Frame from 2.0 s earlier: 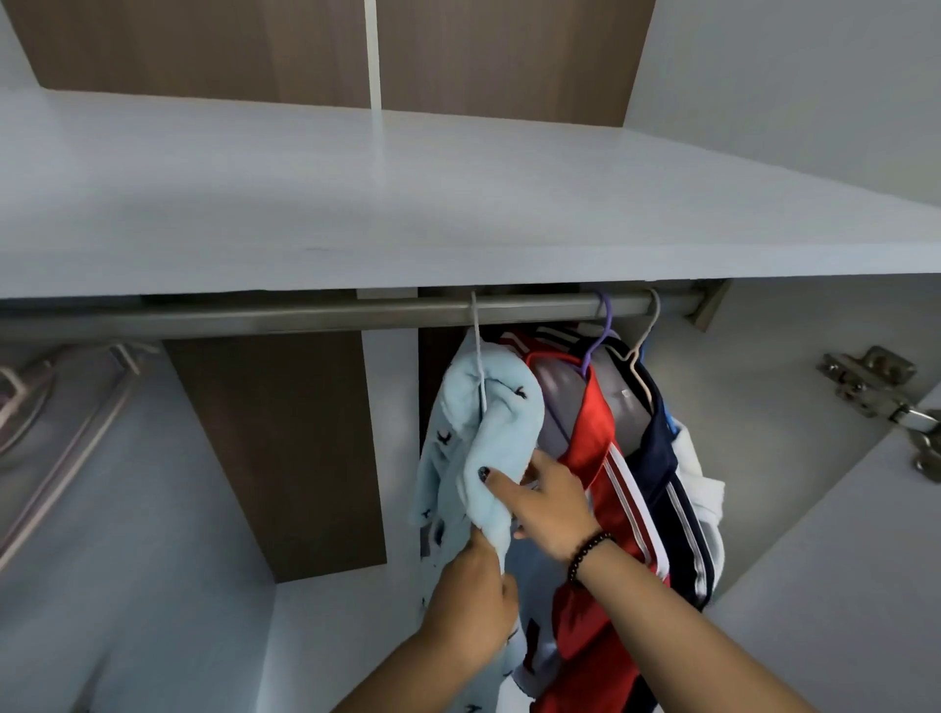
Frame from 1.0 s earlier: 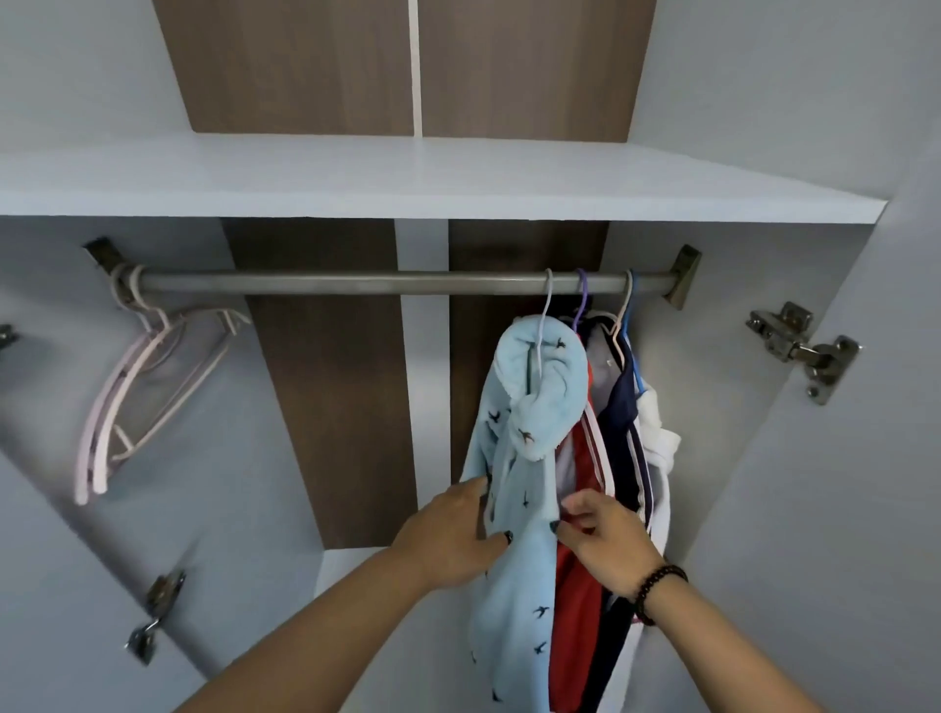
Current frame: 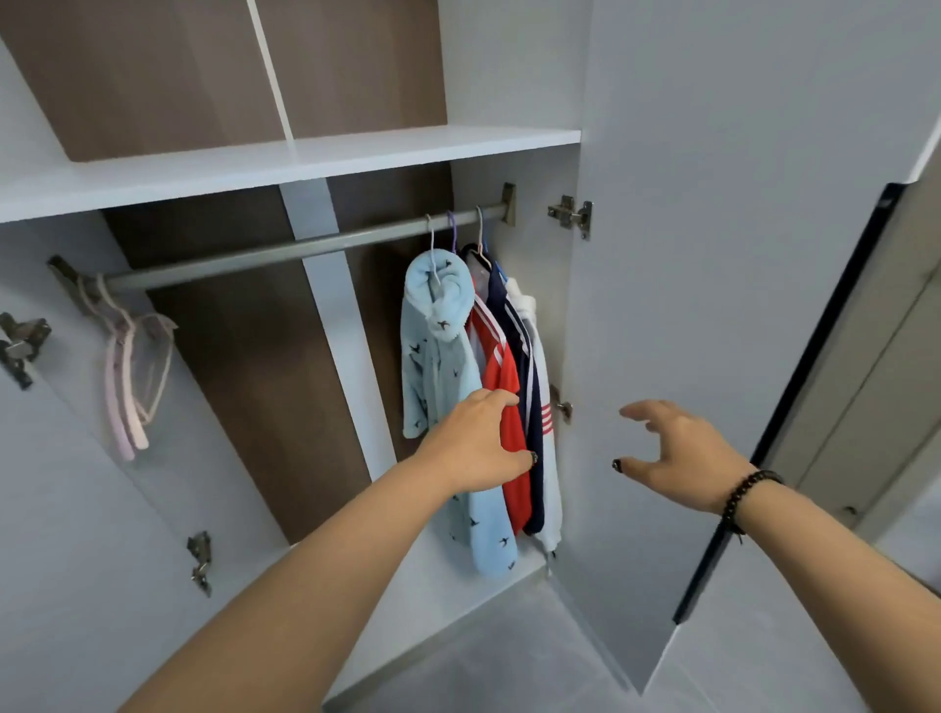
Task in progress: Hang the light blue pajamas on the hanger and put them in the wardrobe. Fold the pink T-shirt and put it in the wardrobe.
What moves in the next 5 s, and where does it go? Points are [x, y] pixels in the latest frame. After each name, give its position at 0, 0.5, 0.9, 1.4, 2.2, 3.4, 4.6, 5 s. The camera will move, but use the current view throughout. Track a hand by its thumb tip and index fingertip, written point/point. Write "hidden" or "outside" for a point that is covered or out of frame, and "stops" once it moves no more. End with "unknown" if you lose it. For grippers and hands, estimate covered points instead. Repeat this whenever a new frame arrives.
left hand: [532, 451]/[518, 389] [786, 562]/[761, 487] outside outside outside outside outside outside
right hand: [612, 456]/[618, 405] [873, 585]/[882, 530] outside outside outside outside outside outside

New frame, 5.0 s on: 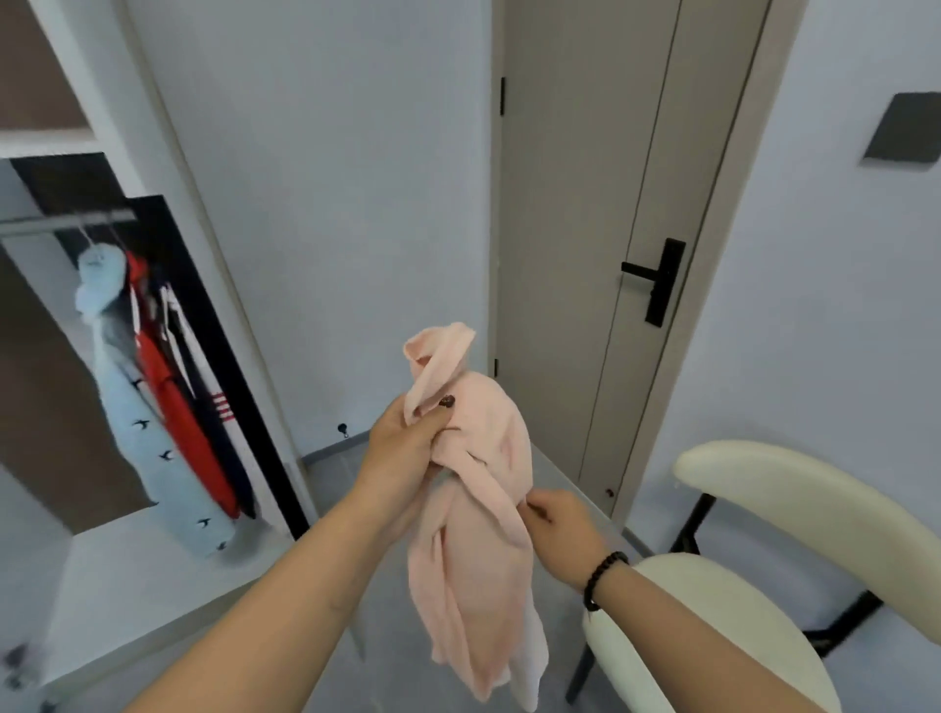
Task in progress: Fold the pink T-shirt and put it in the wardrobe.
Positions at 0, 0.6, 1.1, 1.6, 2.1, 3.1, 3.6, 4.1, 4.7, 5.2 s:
pink T-shirt with cartoon dogs: [470, 507] [113, 614] outside outside outside hidden hidden outside outside hidden
left hand: [453, 411]/[457, 395] [99, 641]/[100, 611] outside outside unknown
right hand: [516, 507]/[539, 535] [145, 483]/[140, 506] outside outside unknown

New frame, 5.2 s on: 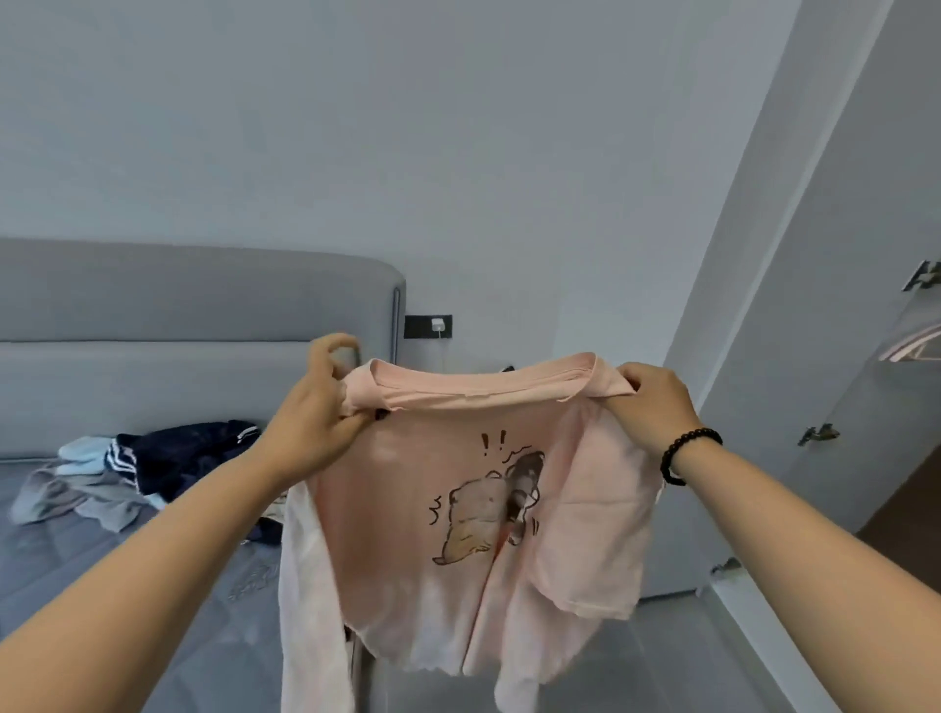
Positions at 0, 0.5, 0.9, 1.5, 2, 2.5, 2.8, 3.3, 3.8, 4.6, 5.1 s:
pink T-shirt with cartoon dogs: [470, 522] [308, 552] [100, 689] [111, 676] outside outside outside [187, 581] [202, 643] [170, 681] [170, 686]
left hand: [374, 410]/[357, 353] outside outside outside outside outside outside [127, 458]/[104, 436] [159, 694]/[145, 661] outside outside
right hand: [593, 387]/[622, 404] [434, 382]/[501, 368] [347, 320]/[380, 341] [252, 471]/[245, 476] [220, 586]/[222, 605] [61, 575]/[99, 557] [155, 575]/[185, 587] [243, 438]/[255, 419] outside/[212, 673] outside outside

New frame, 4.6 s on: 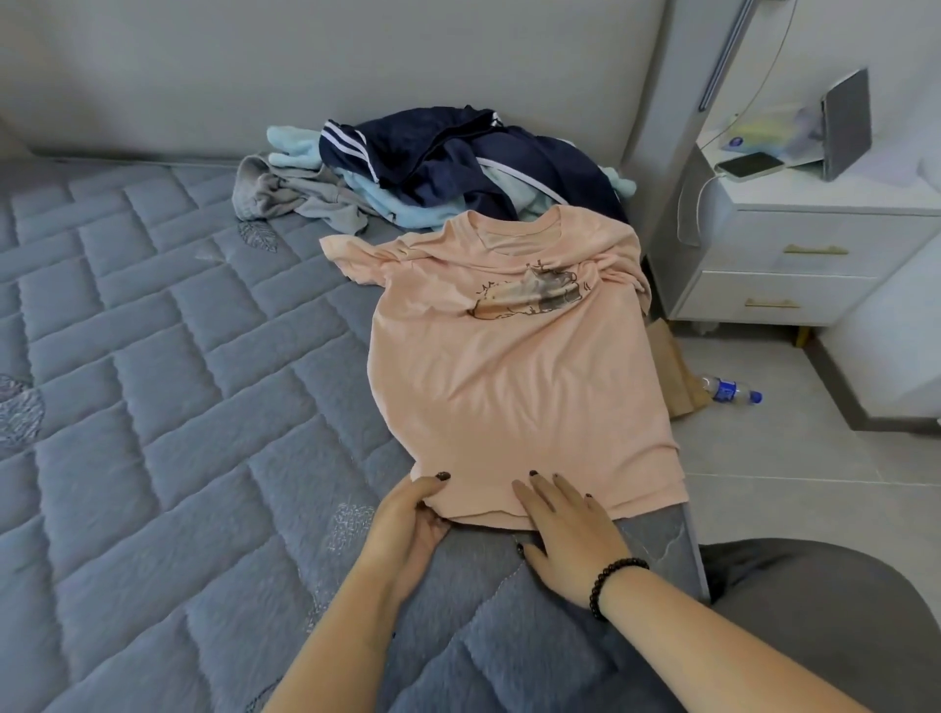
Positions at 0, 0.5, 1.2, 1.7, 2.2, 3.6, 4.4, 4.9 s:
pink T-shirt with cartoon dogs: [515, 368] [511, 376] [488, 404] [501, 400] [504, 442] [524, 352] [547, 351] [548, 351]
left hand: [447, 483]/[454, 463] [397, 487]/[390, 497] [484, 575]/[464, 517] [421, 579]/[474, 520] [470, 661]/[502, 595] [614, 288]/[607, 279] [580, 224]/[570, 228] [619, 288]/[617, 267]
right hand: [521, 538]/[514, 476] [573, 495]/[542, 477] [636, 543]/[615, 494] [720, 578]/[686, 560] [734, 655]/[712, 644] [631, 330]/[632, 329] [642, 333]/[640, 331] [653, 339]/[657, 321]

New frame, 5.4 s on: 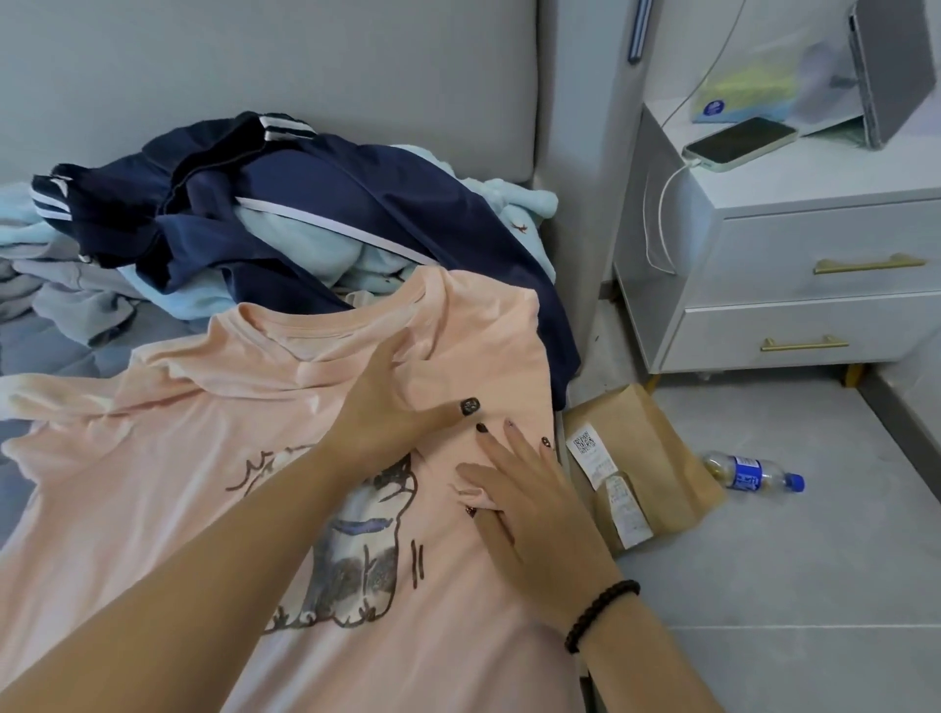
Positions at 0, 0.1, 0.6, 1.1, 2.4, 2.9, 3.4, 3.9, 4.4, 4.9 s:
pink T-shirt with cartoon dogs: [331, 573] [329, 578] [266, 619] [208, 540] [143, 500] [149, 511] [236, 551] [317, 552] [272, 559] outside
left hand: [469, 401]/[416, 332] [430, 382]/[398, 332] [63, 515]/[32, 488] [4, 430]/[35, 436] [10, 452]/outside [67, 490]/[74, 471] [61, 437]/[110, 416] [222, 328]/[215, 287] [179, 310]/[158, 301] [20, 575]/outside
right hand: [482, 495]/[458, 471] [481, 505]/[459, 471] [365, 568]/[412, 468] [131, 435]/[128, 415] outside [157, 370]/[134, 367] [392, 292]/[357, 277] [430, 292]/[430, 275] [407, 277]/[412, 278] [331, 603]/[331, 624]

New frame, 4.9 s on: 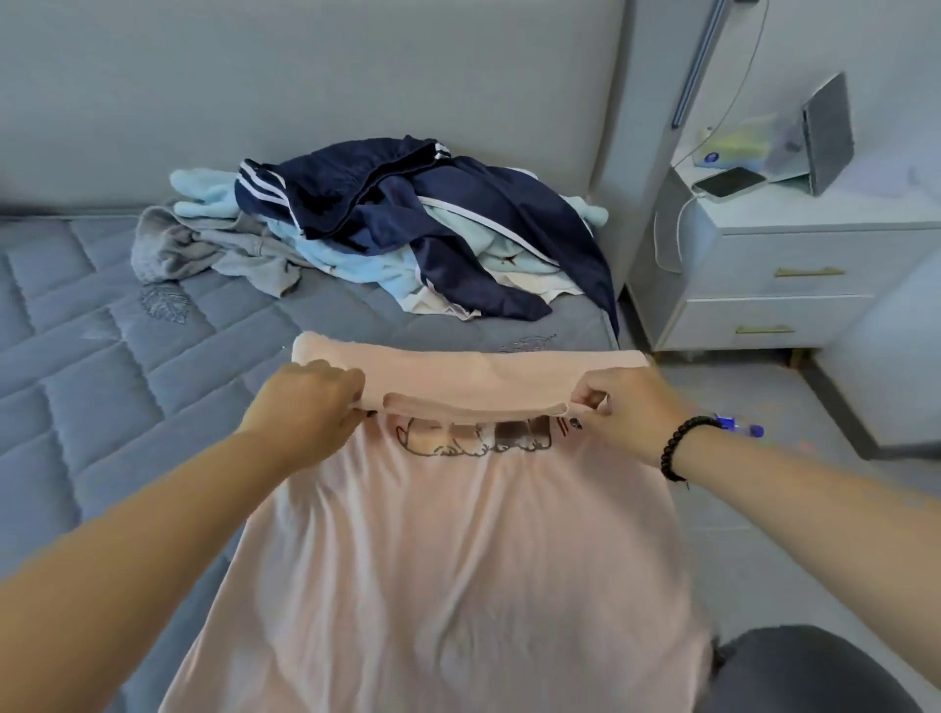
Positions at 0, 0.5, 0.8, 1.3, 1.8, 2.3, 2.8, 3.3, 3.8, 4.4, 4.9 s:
pink T-shirt with cartoon dogs: [456, 537] [450, 685] outside outside [447, 677] [485, 641] [477, 697] [494, 707] outside outside outside
left hand: [363, 409]/[344, 396] outside outside outside [717, 612]/[650, 595] [673, 595]/[665, 615] outside/[610, 622] [457, 669]/[401, 615] outside outside [715, 585]/[662, 544]
right hand: [572, 409]/[576, 417] outside outside outside/[729, 698] outside outside outside/[749, 670] outside/[715, 638] [696, 684]/[706, 686] outside outside

